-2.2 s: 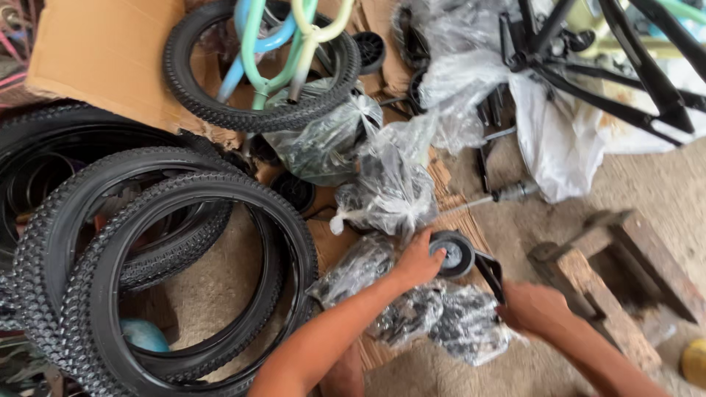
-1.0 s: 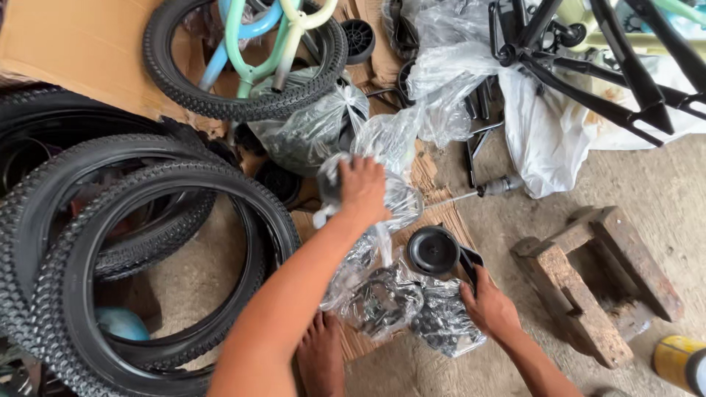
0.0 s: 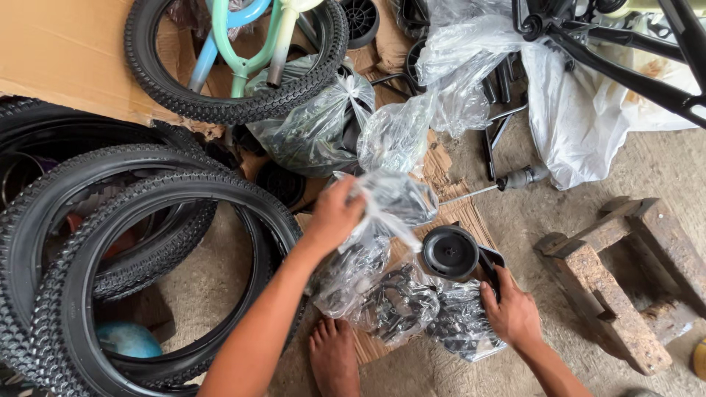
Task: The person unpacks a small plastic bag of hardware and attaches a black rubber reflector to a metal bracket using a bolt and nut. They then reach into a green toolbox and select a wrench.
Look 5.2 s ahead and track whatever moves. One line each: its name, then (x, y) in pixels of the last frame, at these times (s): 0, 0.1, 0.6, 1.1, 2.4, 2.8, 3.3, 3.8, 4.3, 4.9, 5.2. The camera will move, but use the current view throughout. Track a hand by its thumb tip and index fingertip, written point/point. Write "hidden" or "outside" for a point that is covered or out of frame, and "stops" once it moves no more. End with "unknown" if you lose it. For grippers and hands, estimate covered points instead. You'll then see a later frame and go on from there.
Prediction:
black metal bracket: (491, 268) (490, 268) (493, 268) (494, 267) (495, 267) (497, 268) (496, 267) (499, 271) (555, 371) (539, 395) outside
knotted clear bag of black pedals: (381, 207) (371, 205) (335, 225) (318, 262) stops
knotted translucent bag of hardware: (395, 138) (395, 138) (395, 138) (395, 138) (403, 181) (393, 174) (411, 161) (452, 186) (519, 267) (576, 318) (577, 327)
left hand: (364, 195)/(357, 179) (341, 183)/(342, 172) (322, 186)/(332, 179) (352, 210)/(334, 188) (364, 178)/(389, 170) (363, 185)/(375, 172) (412, 198)/(407, 179) (436, 221)/(435, 192) (466, 276)/(473, 257) (535, 335)/(527, 291) (511, 361)/(520, 321)
right hand: (484, 282)/(497, 266) (484, 282)/(496, 266) (486, 284)/(496, 267) (486, 285)/(497, 269) (483, 285)/(494, 267) (484, 283)/(494, 266) (484, 283)/(494, 266) (482, 283)/(493, 280) (538, 392)/(540, 380) outside/(502, 392) outside

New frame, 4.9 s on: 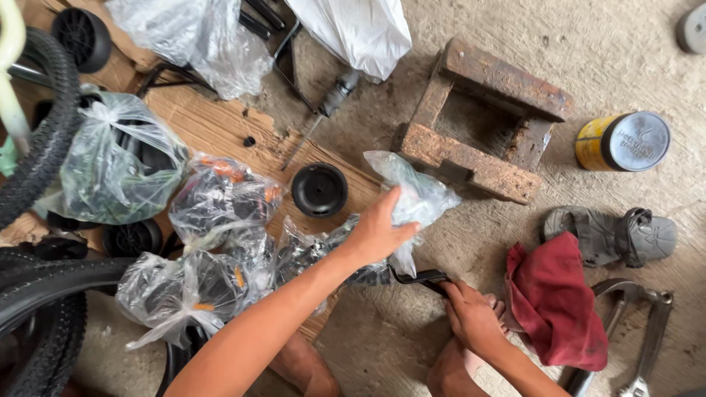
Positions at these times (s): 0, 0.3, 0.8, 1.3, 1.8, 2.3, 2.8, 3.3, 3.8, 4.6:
knotted translucent bag of hardware: (414, 198) (416, 208) (417, 208) (421, 207) (458, 237) (445, 239) (446, 240) (431, 237) (452, 217) (434, 221)
left hand: (420, 226)/(403, 190) (415, 259)/(410, 219) (415, 255)/(417, 246) (400, 244)/(409, 236) (432, 258)/(433, 243) (416, 273)/(426, 269) (420, 282)/(426, 273) (429, 228)/(433, 222) (441, 235)/(447, 226) (423, 213)/(419, 193)
right hand: (445, 304)/(442, 282) (446, 302)/(446, 285) (426, 258)/(433, 237) (451, 226)/(448, 230) (461, 250)/(463, 247) (447, 289)/(443, 265) (452, 275)/(454, 267) (440, 247)/(444, 237) (447, 234)/(450, 226) (440, 222)/(454, 202)

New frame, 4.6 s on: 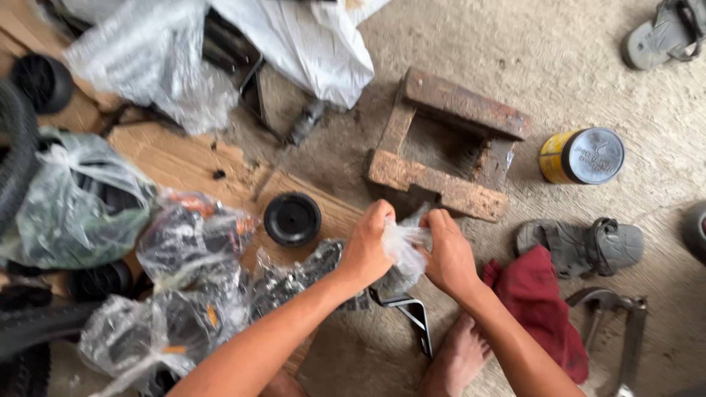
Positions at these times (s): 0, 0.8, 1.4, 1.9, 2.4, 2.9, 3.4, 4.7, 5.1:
left hand: (396, 237)/(390, 218) (412, 316)/(435, 292) (397, 264)/(406, 253) (393, 267)/(400, 262) (388, 284)/(392, 282) (398, 256)/(394, 258) (347, 212)/(353, 212) (360, 282)/(368, 279) (356, 287)/(358, 278)
right hand: (414, 244)/(426, 224) (424, 246)/(426, 239) (432, 252)/(419, 244) (415, 281)/(409, 260) (426, 294)/(414, 286) (452, 282)/(438, 274) (479, 270)/(467, 264) (460, 248)/(448, 235) (471, 251)/(465, 240)

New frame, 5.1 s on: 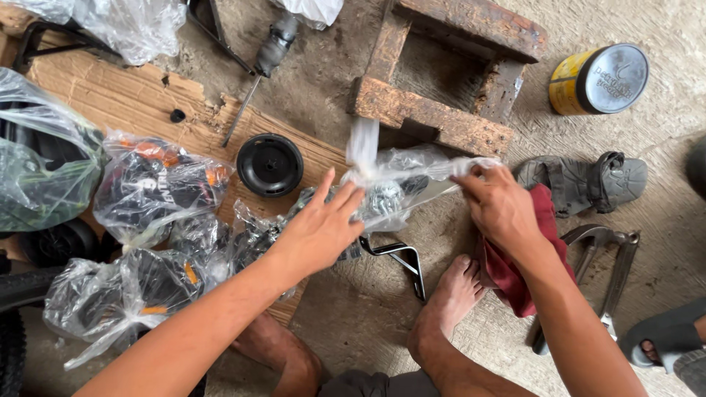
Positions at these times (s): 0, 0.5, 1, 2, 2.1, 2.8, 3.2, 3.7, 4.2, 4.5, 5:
knotted translucent bag of hardware: (392, 185) (395, 180) (406, 173) (399, 186) (401, 184) (395, 190) (396, 190) (394, 190) (383, 186) (380, 169) (377, 178)
small clear packet of nuts and bolts: hidden hidden hidden hidden hidden (499, 192) (497, 192) (478, 189) (477, 185) (471, 196) (439, 210)
left hand: (344, 235)/(346, 225) (364, 230)/(344, 214) (384, 196)/(396, 174) (377, 201)/(381, 194) (375, 197)/(380, 190) (358, 203)/(377, 185) (358, 200)/(375, 183) (359, 199)/(377, 182) (349, 172)/(362, 155) (387, 200)/(405, 192) (374, 226)/(383, 212)
right hand: (465, 192)/(460, 180) (420, 182)/(415, 165) (415, 211)/(397, 194) (420, 183)/(424, 167) (422, 187)/(423, 167) (528, 194)/(484, 177) (525, 194)/(481, 179) (502, 192)/(463, 183) (488, 180)/(464, 180) (466, 227)/(417, 228) (440, 213)/(434, 204)

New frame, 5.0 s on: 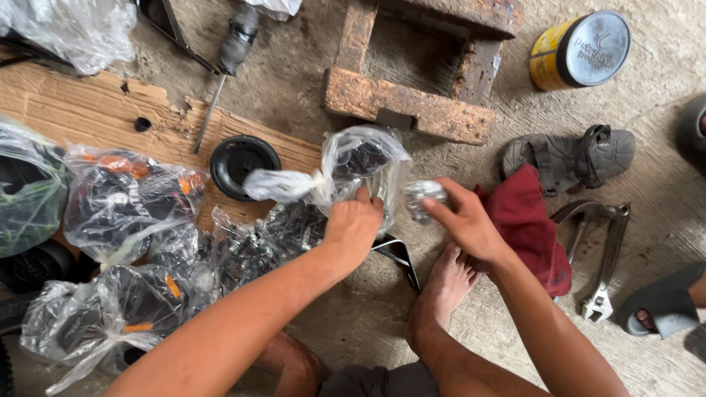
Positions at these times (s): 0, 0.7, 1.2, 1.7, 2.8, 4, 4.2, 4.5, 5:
small clear packet of nuts and bolts: (425, 200) (356, 226) (364, 218) (398, 239) (444, 232) (437, 248) (430, 257) (401, 293) (429, 287)
left hand: (362, 220)/(370, 205) (356, 247)/(348, 225) (345, 246)/(350, 187) (379, 238)/(377, 228) (421, 237)/(424, 231) (441, 254)/(437, 242) (436, 262)/(427, 258) (418, 297)/(400, 300) (280, 299)/(274, 302)
right hand: (425, 202)/(420, 193) (379, 239)/(366, 211) (394, 225)/(379, 212) (425, 222)/(410, 234) (457, 237)/(464, 231) (441, 254)/(441, 237) (434, 269)/(433, 248) (419, 301)/(414, 289) outside/(470, 392)

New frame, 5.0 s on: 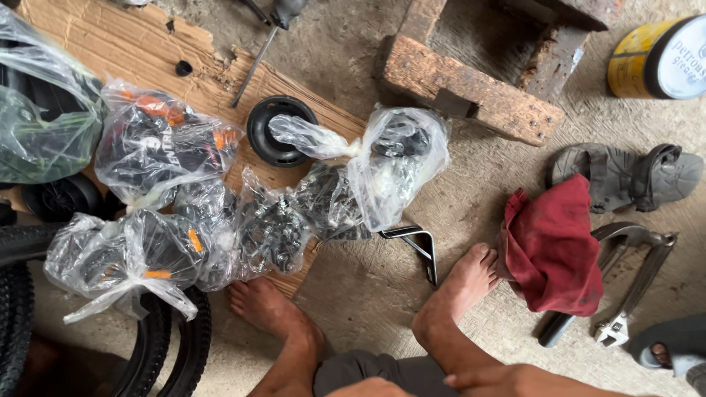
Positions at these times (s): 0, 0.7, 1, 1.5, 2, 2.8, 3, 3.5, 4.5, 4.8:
small clear packet of nuts and bolts: (454, 281) (509, 280) (538, 279) (461, 202) (460, 201) (466, 209) (466, 212) (454, 205) (459, 206) (462, 206)
small knotted scrap of clear plastic: hidden hidden (266, 286) (347, 287) (350, 296) stops
left hand: (297, 266)/(290, 268) (257, 282)/(254, 281) (282, 311)/(283, 300) (339, 311)/(345, 296) (366, 264)/(377, 257) (439, 200)/(445, 196) (438, 202)/(443, 199) (425, 215)/(424, 211) (433, 195)/(444, 183) (443, 198)/(448, 183)
right hand: outside/(479, 392) (564, 292)/(549, 282) (557, 264)/(535, 254) (472, 199)/(462, 192) (476, 213)/(481, 199) (469, 241)/(472, 234) (467, 239)/(476, 232) (456, 225)/(461, 201) (467, 221)/(470, 204) (475, 220)/(479, 209)

